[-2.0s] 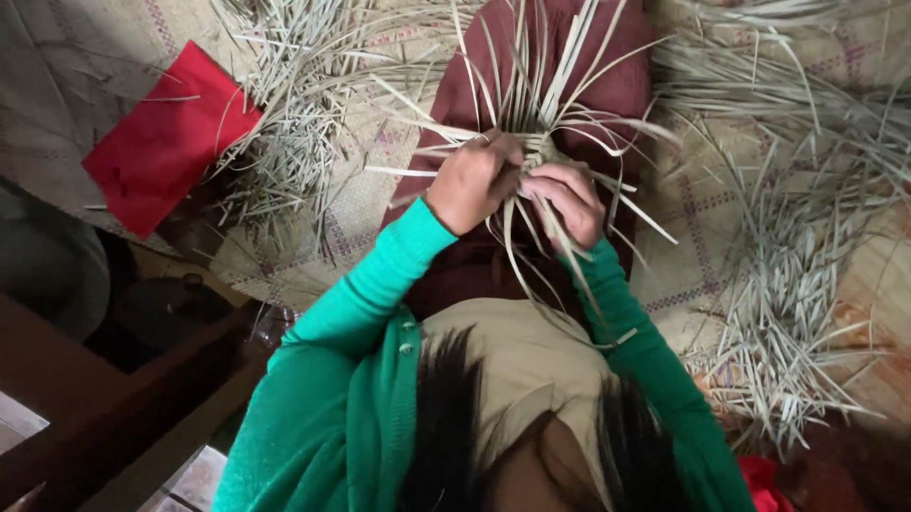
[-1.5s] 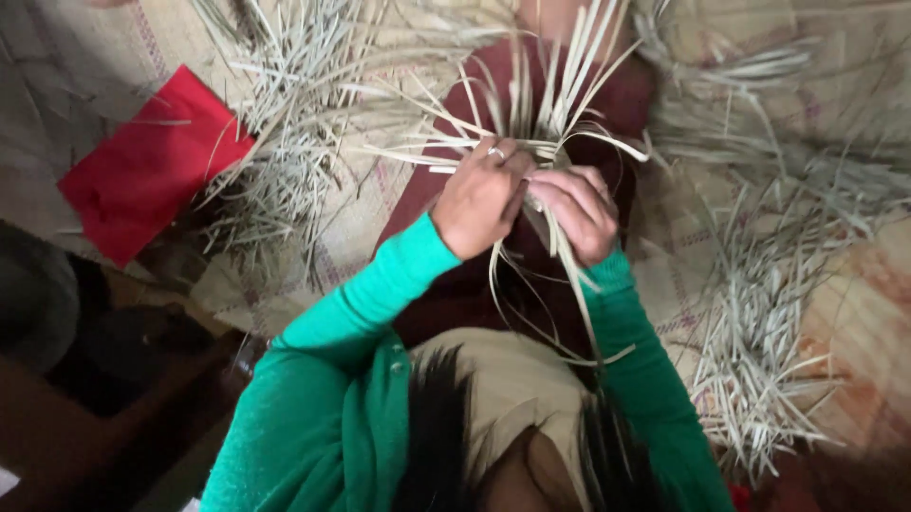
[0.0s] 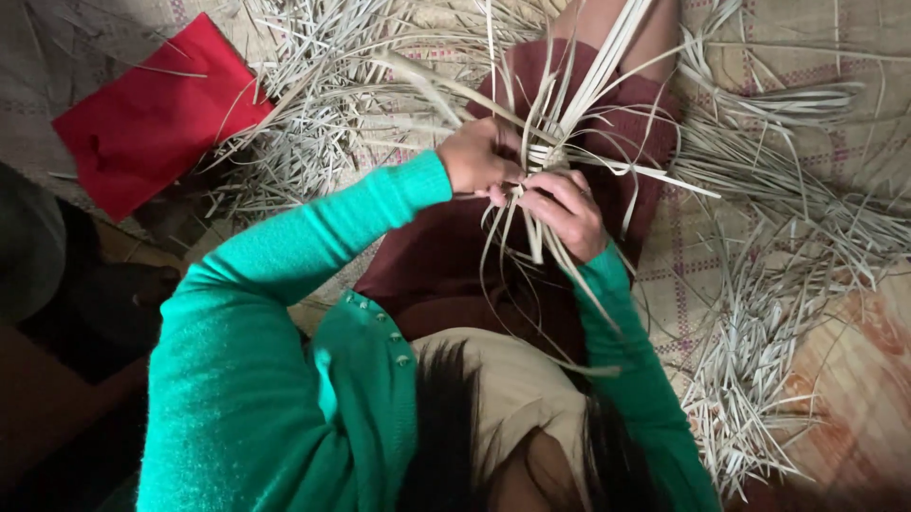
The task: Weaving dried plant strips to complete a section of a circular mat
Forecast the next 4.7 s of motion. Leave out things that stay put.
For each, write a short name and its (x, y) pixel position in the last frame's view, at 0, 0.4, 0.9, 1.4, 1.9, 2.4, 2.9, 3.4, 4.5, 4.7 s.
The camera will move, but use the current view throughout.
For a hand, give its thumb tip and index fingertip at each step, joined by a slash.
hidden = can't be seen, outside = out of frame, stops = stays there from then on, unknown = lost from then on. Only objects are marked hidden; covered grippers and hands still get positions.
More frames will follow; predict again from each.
small woven straw piece with long loose strips: (538, 162) (551, 166) (554, 164) (540, 157) (541, 159) (542, 158) (547, 155) (554, 165) stops
left hand: (512, 179)/(518, 172) (528, 189)/(537, 186) (541, 186)/(531, 185) (541, 192)/(535, 182) (541, 180)/(539, 174) (519, 180)/(522, 165) (532, 173)/(537, 171) (537, 197)/(539, 198) stops
right hand: (525, 203)/(518, 199) (535, 210)/(527, 205) (554, 196)/(546, 183) (548, 177)/(536, 162) (548, 179)/(544, 172) (551, 183)/(530, 171) (537, 196)/(528, 188) (551, 209)/(544, 205) (552, 199)/(545, 197) (561, 207)/(551, 199)

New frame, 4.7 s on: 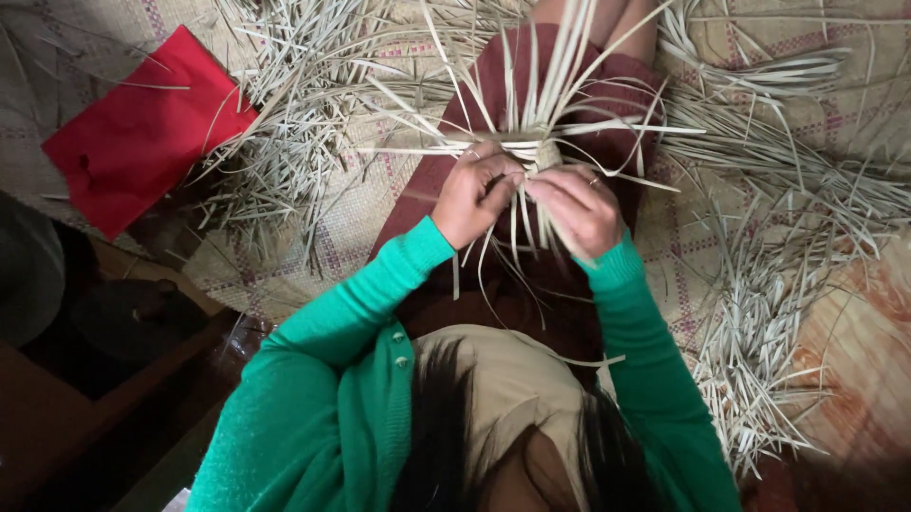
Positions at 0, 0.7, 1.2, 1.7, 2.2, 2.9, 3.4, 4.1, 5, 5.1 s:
small woven straw piece with long loose strips: (532, 156) (529, 158) (529, 161) (527, 161) (522, 155) (525, 159) (522, 164) (536, 175) (525, 171) (526, 171)
left hand: (518, 181)/(521, 184) (532, 187)/(526, 186) (532, 183)/(526, 177) (513, 177)/(509, 159) (512, 182)/(509, 165) (504, 188)/(515, 187) (515, 188)/(520, 187) (515, 193)/(518, 194) (513, 185)/(509, 186) (515, 184)/(507, 185)
right hand: (537, 196)/(528, 188) (535, 181)/(529, 172) (541, 175)/(540, 174) (524, 179)/(525, 172) (524, 179)/(517, 174) (517, 192)/(512, 191) (525, 181)/(528, 176) (589, 148)/(591, 141) (530, 197)/(524, 190) (528, 198)/(521, 195)

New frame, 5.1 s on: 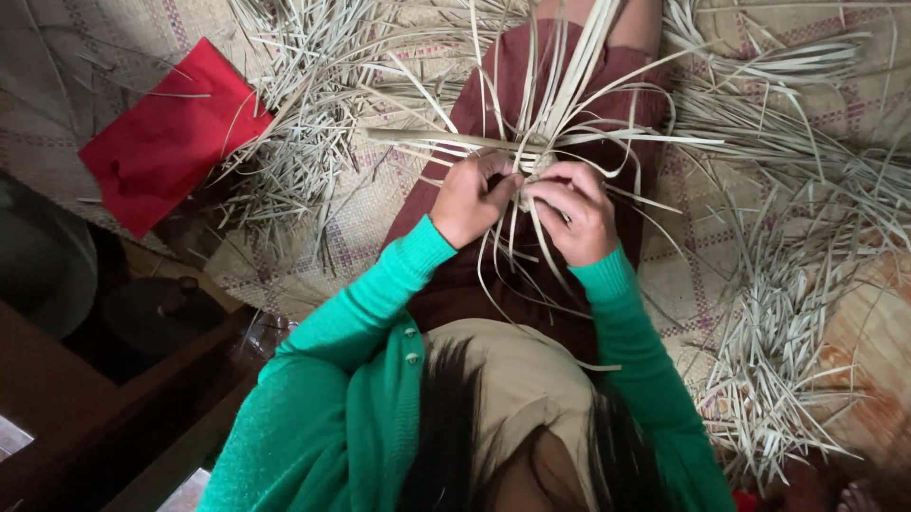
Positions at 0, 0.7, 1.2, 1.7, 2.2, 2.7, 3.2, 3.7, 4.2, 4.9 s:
small woven straw piece with long loose strips: (530, 168) (527, 172) (521, 168) (497, 163) (522, 148) (498, 152) (500, 147) (509, 144) (514, 151) (529, 159)
left hand: (520, 181)/(512, 182) (526, 187)/(512, 201) (517, 196)/(513, 189) (494, 154)/(482, 181) (479, 168)/(482, 158) (486, 165)/(472, 169) (483, 164)/(461, 177) (478, 171)/(485, 170) (496, 186)/(502, 177) (524, 181)/(517, 159)
right hand: (533, 194)/(526, 192) (531, 190)/(536, 189) (529, 185)/(527, 179) (499, 182)/(491, 178) (528, 163)/(525, 148) (483, 183)/(484, 177) (481, 176)/(456, 169) (492, 172)/(487, 168) (511, 180)/(501, 179) (518, 199)/(516, 199)

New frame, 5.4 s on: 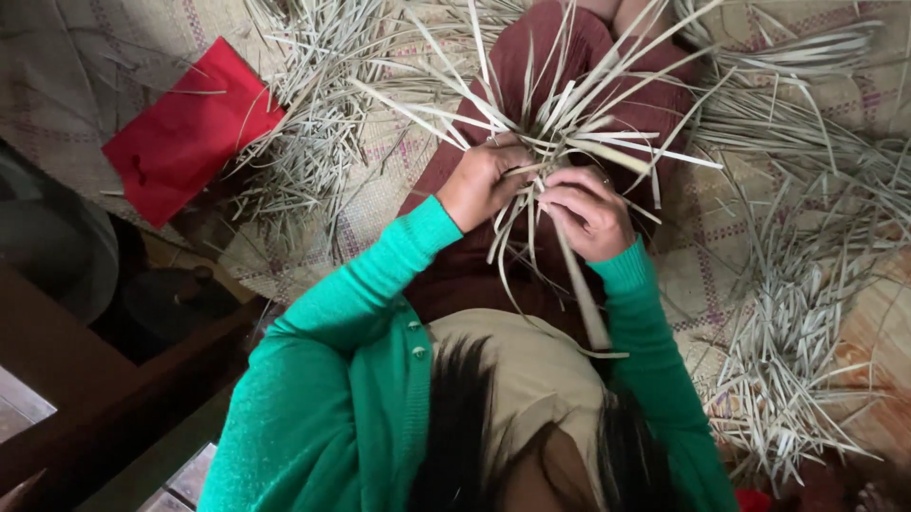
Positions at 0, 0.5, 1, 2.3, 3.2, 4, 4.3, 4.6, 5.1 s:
small woven straw piece with long loose strips: (545, 159) (552, 161) (553, 162) (555, 159) (570, 150) (548, 153) (549, 152) (549, 153) (557, 159)
left hand: (531, 177)/(534, 175) (530, 184)/(536, 164) (535, 175)/(539, 162) (521, 177)/(532, 158) (540, 166)/(546, 157) (534, 181)/(540, 176) (524, 169)/(526, 165) (528, 174)/(537, 164) (534, 175)/(542, 166)
right hand: (545, 202)/(538, 200) (549, 203)/(541, 204) (550, 203)/(542, 195) (508, 221)/(505, 216) (641, 293)/(627, 260) (540, 168)/(547, 154) (543, 181)/(535, 176) (550, 183)/(536, 176) (566, 157)/(564, 155)

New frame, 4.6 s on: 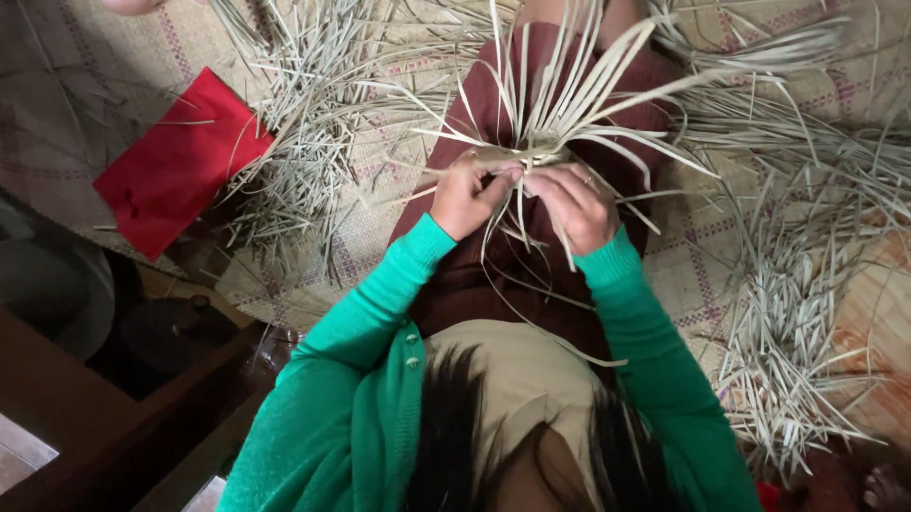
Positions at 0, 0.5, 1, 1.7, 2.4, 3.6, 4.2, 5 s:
left hand: (516, 179)/(524, 168) (522, 179)/(529, 170) (520, 181)/(530, 181) (530, 174)/(531, 178) (539, 180)/(546, 175) (536, 176)/(521, 162) (542, 168)/(539, 154) (526, 185)/(540, 170)
right hand: (535, 185)/(522, 179) (550, 159)/(548, 157) (553, 166)/(549, 163) (546, 195)/(536, 192) (560, 172)/(554, 159) (553, 168)/(543, 164) (542, 179)/(542, 176) (540, 178)/(538, 168)

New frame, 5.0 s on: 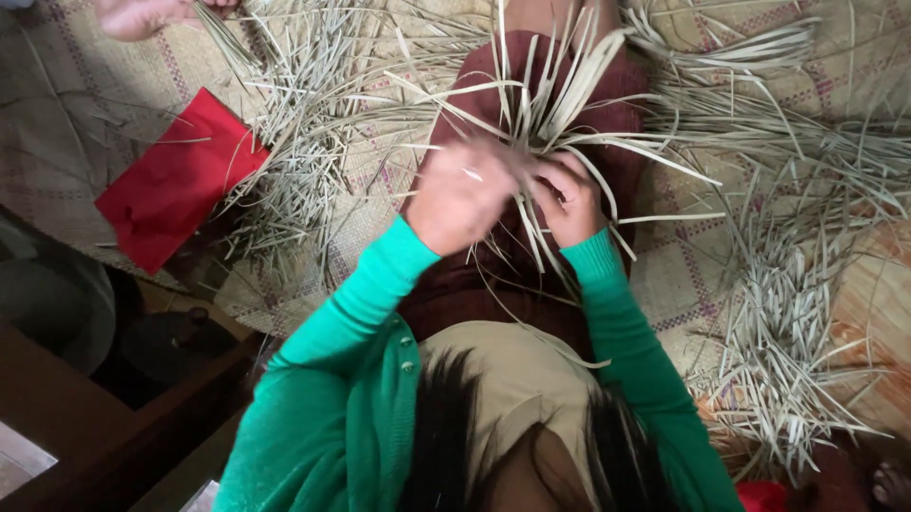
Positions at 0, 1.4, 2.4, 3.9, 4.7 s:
small woven straw piece with long loose strips: (527, 156) (521, 166) (522, 168) stops
left hand: (513, 186)/(527, 171) (502, 170)/(504, 162) (513, 176)/(505, 167) (513, 188)/(516, 190) (519, 183)/(519, 184)

